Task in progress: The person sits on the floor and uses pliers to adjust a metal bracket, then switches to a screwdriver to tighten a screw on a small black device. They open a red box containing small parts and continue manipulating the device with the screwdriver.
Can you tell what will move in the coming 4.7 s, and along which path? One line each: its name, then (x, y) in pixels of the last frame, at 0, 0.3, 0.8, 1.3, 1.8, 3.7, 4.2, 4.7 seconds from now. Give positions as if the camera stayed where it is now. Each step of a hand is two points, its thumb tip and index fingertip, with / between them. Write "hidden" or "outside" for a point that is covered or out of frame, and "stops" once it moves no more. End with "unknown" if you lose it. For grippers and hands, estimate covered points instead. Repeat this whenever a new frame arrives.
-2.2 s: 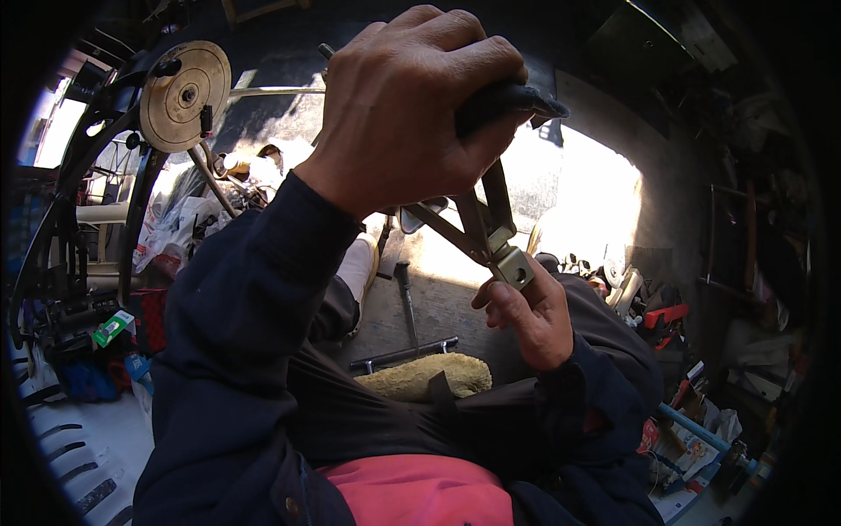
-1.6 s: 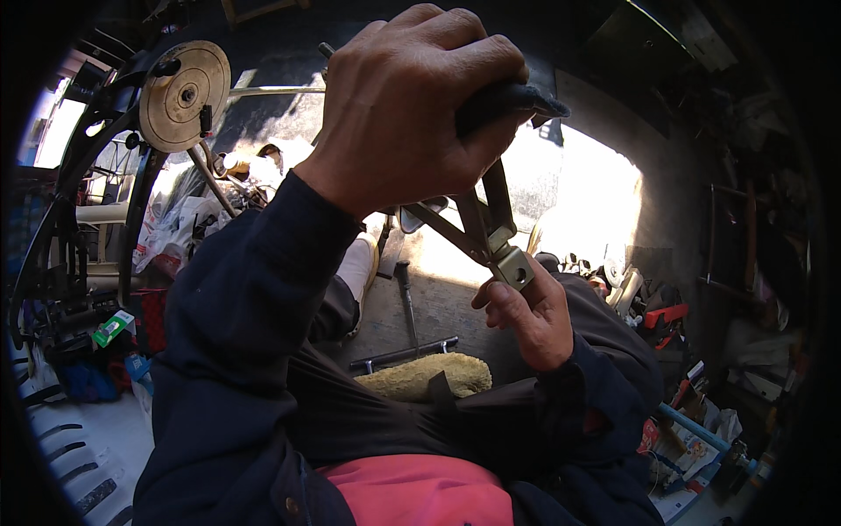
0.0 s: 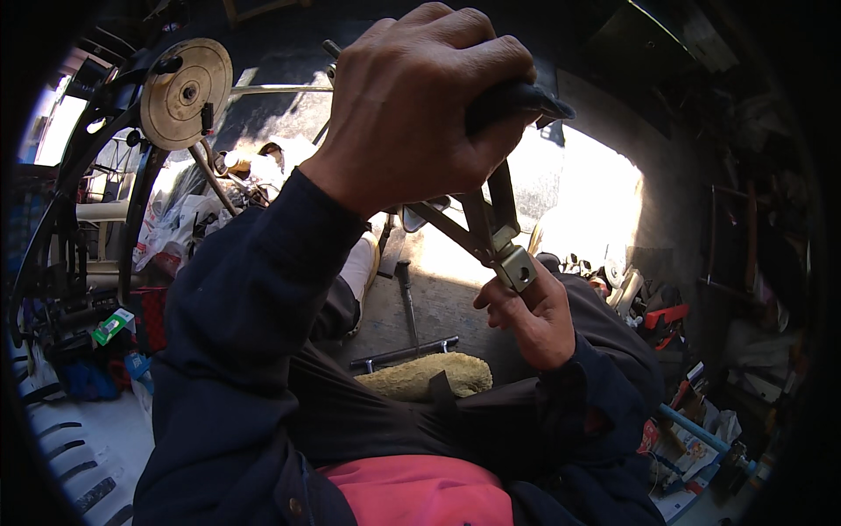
right hand: (493, 289)/(484, 265) (493, 290)/(484, 268) (494, 293)/(484, 268) (492, 293)/(483, 269) (493, 292)/(483, 269) (516, 267)/(487, 270) (502, 277)/(497, 261) (541, 246)/(480, 276)

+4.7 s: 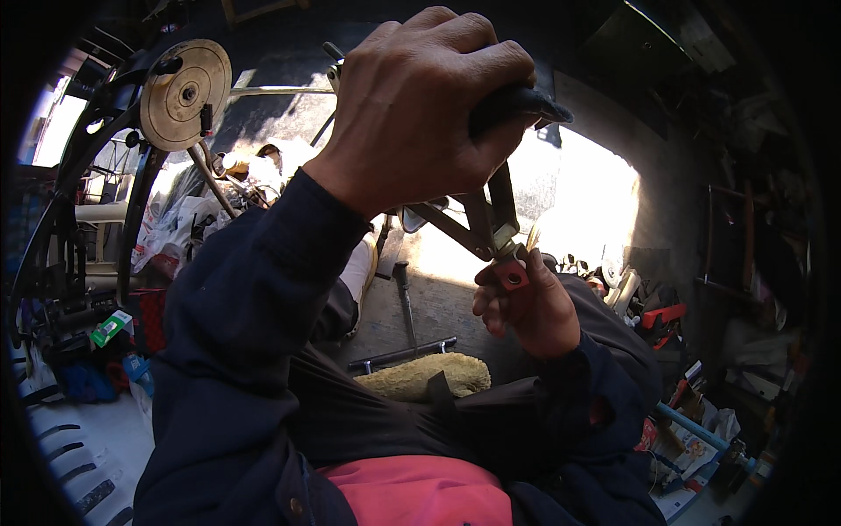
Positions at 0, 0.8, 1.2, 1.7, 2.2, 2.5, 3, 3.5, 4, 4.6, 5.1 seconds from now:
metal scissor-jack stretcher with black shoe: (476, 205) (476, 206) (478, 205) (478, 202) (469, 194) (466, 194) (456, 188) (455, 181) (463, 191) (466, 191) (468, 196)
left hand: (532, 118)/(527, 93) (531, 120)/(527, 96) (530, 117)/(521, 94) (525, 128)/(519, 73) (486, 116)/(508, 73) (479, 118)/(500, 77) (478, 121)/(491, 72) (485, 111)/(488, 71) (473, 113)/(470, 74) (476, 120)/(465, 80) (481, 124)/(471, 82)
right hand: (538, 246)/(478, 276) (496, 275)/(496, 264) (504, 267)/(487, 262) (510, 257)/(489, 252) (505, 253)/(491, 259) (504, 252)/(493, 264) (502, 245)/(492, 256) (510, 239)/(514, 230) (491, 261)/(506, 243) (507, 238)/(520, 204) (524, 237)/(516, 238)

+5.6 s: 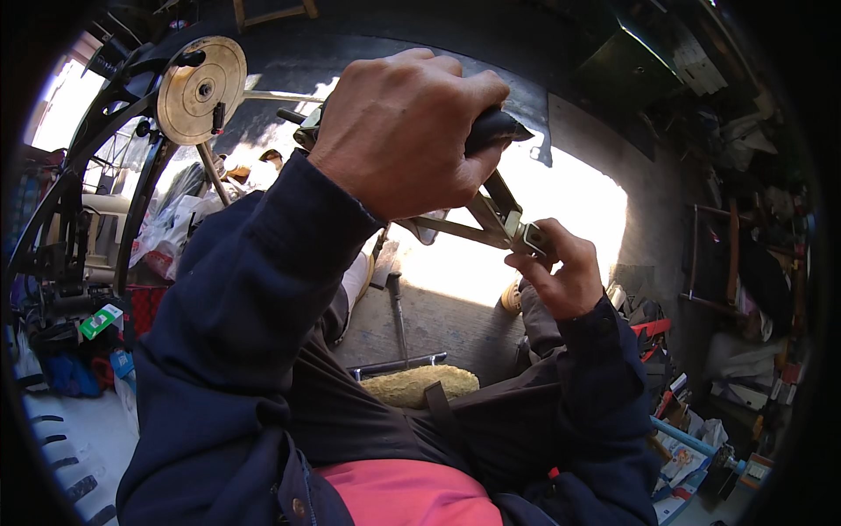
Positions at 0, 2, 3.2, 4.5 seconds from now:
right hand: (510, 258)/(524, 241) (504, 266)/(516, 247) (504, 263)/(522, 236) (515, 259)/(502, 262)

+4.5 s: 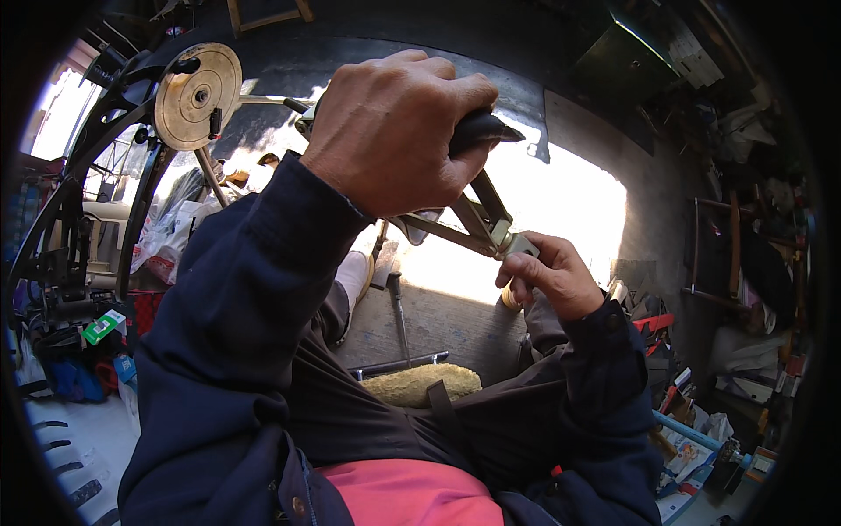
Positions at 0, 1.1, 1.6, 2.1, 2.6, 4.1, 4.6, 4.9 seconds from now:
metal scissor-jack stretcher with black shoe: (460, 205) (464, 209) (448, 203) (449, 203) (454, 205) (381, 62) (365, 118) (360, 141)
left hand: (480, 141)/(472, 106) (482, 149)/(480, 111) (487, 151)/(478, 119) (483, 151)/(475, 116) (480, 152)/(477, 115) (366, 65)/(351, 11) (369, 103)/(352, 83) (360, 132)/(348, 111)
right hand: (511, 255)/(499, 259) (524, 239)/(507, 268) (511, 260)/(524, 241) (506, 249)/(508, 251) (500, 266)/(508, 238) (517, 225)/(542, 178) (496, 258)/(518, 205) (488, 271)/(504, 215)

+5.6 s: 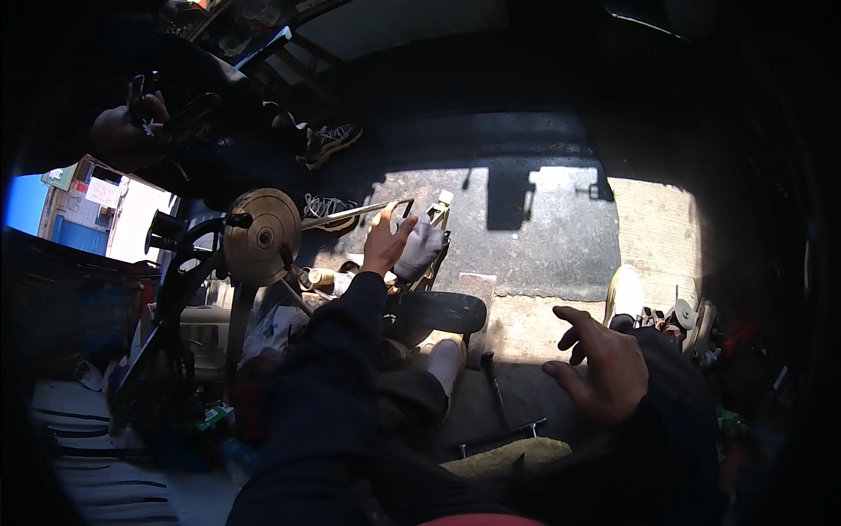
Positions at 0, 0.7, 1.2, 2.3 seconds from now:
black and silver car key fob: hidden (163, 148) (328, 188) (554, 327)
left hand: (413, 217)/(392, 204) (179, 141)/(204, 128) (332, 184)/(371, 175) (540, 349)/(559, 300)
right hand: (550, 371)/(562, 313) (570, 340)/(583, 286) (574, 327)/(582, 284) (593, 323)/(579, 312)

